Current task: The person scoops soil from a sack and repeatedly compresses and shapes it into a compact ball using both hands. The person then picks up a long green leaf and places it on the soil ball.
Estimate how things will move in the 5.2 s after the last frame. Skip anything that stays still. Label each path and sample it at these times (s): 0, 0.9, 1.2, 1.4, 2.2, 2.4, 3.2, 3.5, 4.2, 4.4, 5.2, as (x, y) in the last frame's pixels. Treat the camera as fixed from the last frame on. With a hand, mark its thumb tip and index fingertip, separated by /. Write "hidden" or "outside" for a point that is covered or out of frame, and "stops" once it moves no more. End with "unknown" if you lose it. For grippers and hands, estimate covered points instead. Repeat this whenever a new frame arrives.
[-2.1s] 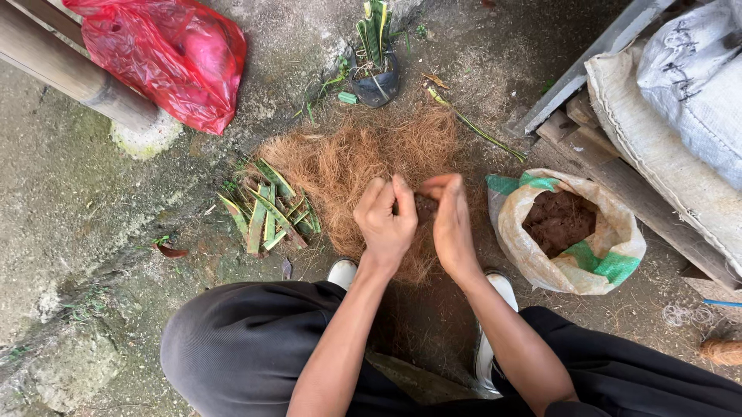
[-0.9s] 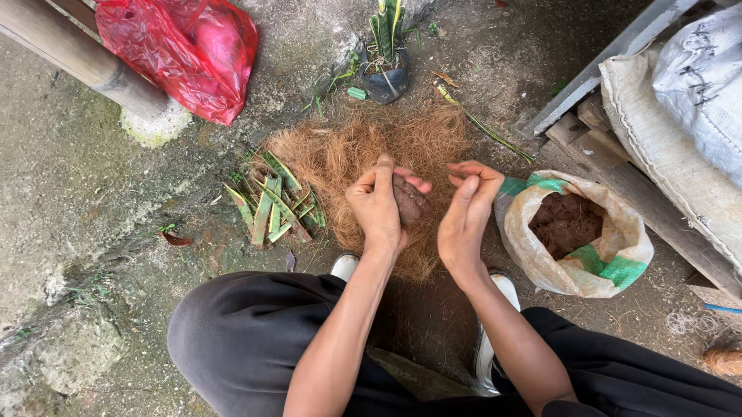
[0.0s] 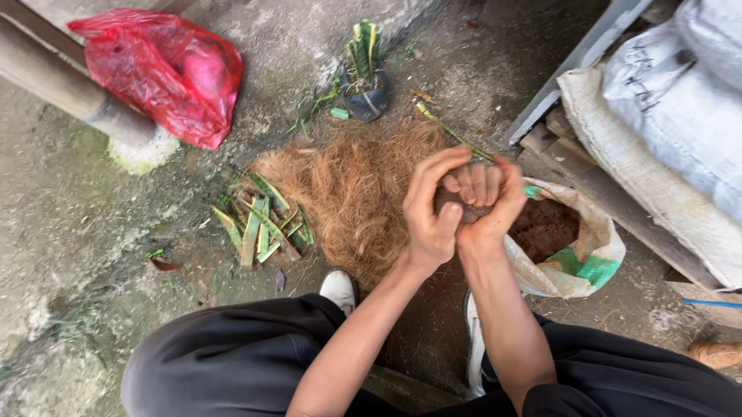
brown soil ball: (461, 203) (438, 196) (435, 204) (418, 184) (435, 212) (452, 211) (431, 235) (436, 236) (430, 235) (424, 225) (418, 215)
left hand: (454, 202)/(463, 157) (447, 196)/(447, 152) (458, 190)/(439, 166) (437, 166)/(427, 150) (379, 165)/(413, 148) (393, 162)/(431, 147) (369, 182)/(418, 127) (423, 191)/(465, 146) (413, 173)/(464, 153) (405, 169)/(458, 159) (399, 155)/(454, 170)
right hand: (505, 158)/(498, 198) (446, 194)/(445, 176) (458, 181)/(430, 193) (465, 188)/(437, 180) (447, 219)/(418, 176) (480, 199)/(434, 187) (456, 199)/(412, 209) (462, 196)/(403, 187) (445, 180)/(412, 194) (443, 173)/(406, 174) (418, 161)/(399, 187)

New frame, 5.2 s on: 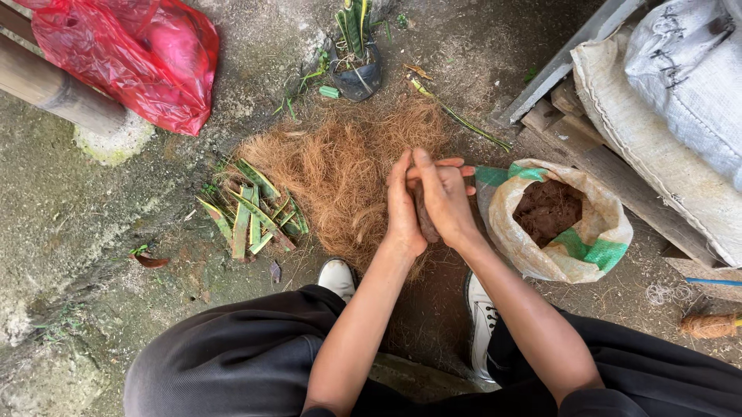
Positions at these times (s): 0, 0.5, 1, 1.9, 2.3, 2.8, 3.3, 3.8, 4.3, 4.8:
brown soil ball: (425, 211) (435, 217) (456, 230) (420, 271) (414, 249) (412, 253) (385, 243) (392, 229) (435, 213) (381, 196)
left hand: (403, 148)/(463, 161) (392, 152)/(459, 147) (387, 175)/(485, 129) (412, 199)/(448, 169) (373, 186)/(426, 164) (387, 188)/(442, 172) (354, 187)/(394, 155) (409, 220)/(364, 156) (454, 215)/(429, 195) (367, 178)/(368, 177)
right hand: (423, 153)/(402, 179) (419, 143)/(395, 184) (478, 156)/(430, 205) (439, 183)/(424, 215) (427, 180)/(402, 217) (434, 189)/(395, 208) (405, 196)/(375, 176) (408, 180)/(376, 208) (469, 156)/(453, 195) (399, 202)/(394, 187)

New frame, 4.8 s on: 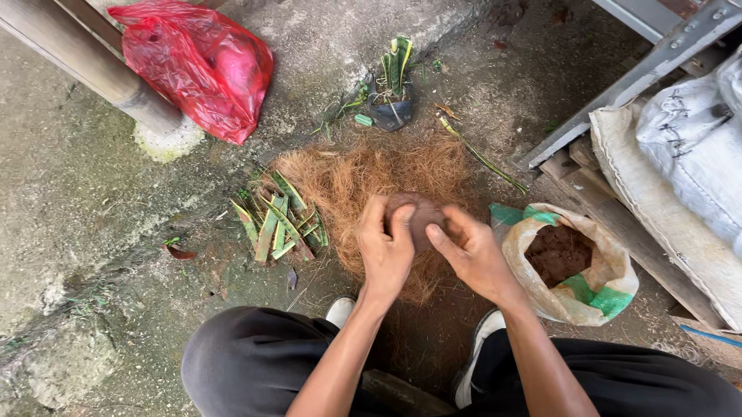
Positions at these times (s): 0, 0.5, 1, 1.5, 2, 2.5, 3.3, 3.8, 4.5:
brown soil ball: (417, 221) (425, 222) (448, 211) (441, 219) (444, 226) (443, 239) (451, 238) (449, 236) (440, 227)
left hand: (407, 204)/(408, 203) (424, 221)/(416, 211) (432, 226)/(411, 186) (438, 232)/(429, 221) (435, 238)/(428, 210) (442, 252)/(434, 235) (455, 247)/(438, 240) (456, 244)/(439, 241) (418, 202)/(427, 229)
right hand: (433, 228)/(429, 215) (437, 226)/(443, 221) (449, 216)/(450, 208) (450, 218)/(451, 217) (453, 237)/(455, 222) (440, 244)/(434, 220) (457, 217)/(460, 226) (464, 207)/(466, 228) (453, 214)/(453, 232)

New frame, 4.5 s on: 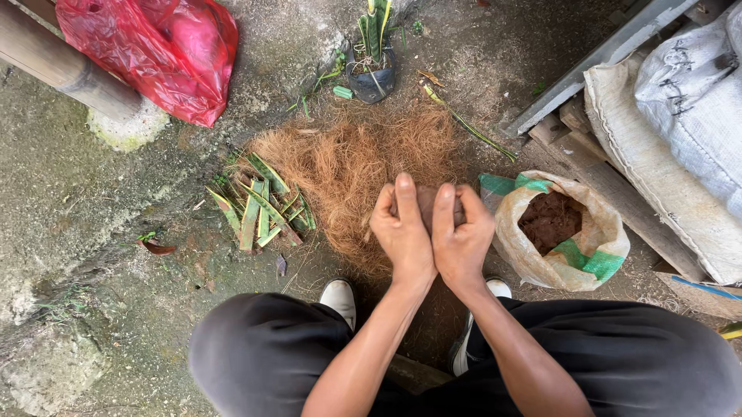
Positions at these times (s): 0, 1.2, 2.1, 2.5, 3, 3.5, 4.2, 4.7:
brown soil ball: (429, 206) (465, 186) (434, 179) (419, 196) (428, 211) (445, 216) (506, 228) (444, 212)
left hand: (405, 181)/(416, 209) (425, 149)/(434, 170) (452, 193)/(445, 172) (429, 188)/(438, 176) (429, 208)/(433, 183) (455, 206)/(466, 183) (510, 242)/(512, 240) (451, 217)/(447, 213)
right hand: (443, 191)/(442, 210) (504, 156)/(492, 184) (472, 180)/(458, 174) (480, 190)/(486, 175) (460, 210)/(447, 186) (558, 188)/(540, 175) (504, 241)/(501, 200) (449, 208)/(453, 189)

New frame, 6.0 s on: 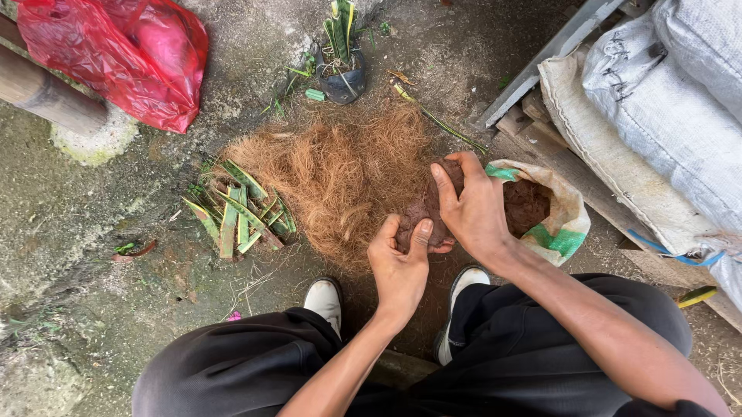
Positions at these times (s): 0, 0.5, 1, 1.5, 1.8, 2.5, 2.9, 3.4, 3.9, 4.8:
brown soil ball: (425, 218) (426, 216) (404, 225) (394, 219) (406, 216) (408, 225) (398, 209) (405, 208) (386, 218) (417, 238)
left hand: (428, 221)/(430, 220) (428, 222)/(422, 234) (408, 221)/(408, 223) (397, 212)/(399, 212) (405, 212)/(411, 212) (408, 217)/(412, 215) (391, 210)/(397, 210) (412, 223)/(399, 191) (355, 188)/(386, 168) (357, 206)/(367, 175)
right hand: (435, 172)/(449, 161) (438, 156)/(452, 150) (550, 130)/(553, 129) (540, 185)/(541, 181) (475, 171)/(469, 177) (422, 178)/(435, 199) (422, 195)/(416, 176) (424, 207)/(424, 204) (410, 216)/(411, 188) (434, 174)/(388, 166)

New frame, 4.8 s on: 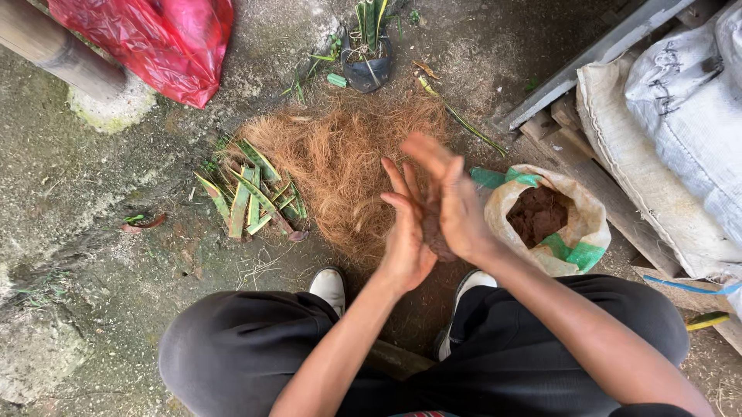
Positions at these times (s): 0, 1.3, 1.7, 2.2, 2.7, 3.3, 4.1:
brown soil ball: (436, 229) (432, 201) (414, 193) (403, 183) (414, 187) (406, 197) (407, 196)
left hand: (378, 192)/(388, 163) (442, 211)/(435, 170) (405, 170)/(428, 156) (400, 182)/(408, 180) (416, 185)/(425, 177) (404, 187)/(410, 184) (413, 193)/(394, 172)
right hand: (464, 164)/(412, 154) (458, 165)/(444, 170) (412, 200)/(402, 195) (418, 194)/(404, 180) (428, 198)/(449, 137) (417, 203)/(423, 165) (422, 193)/(413, 168)

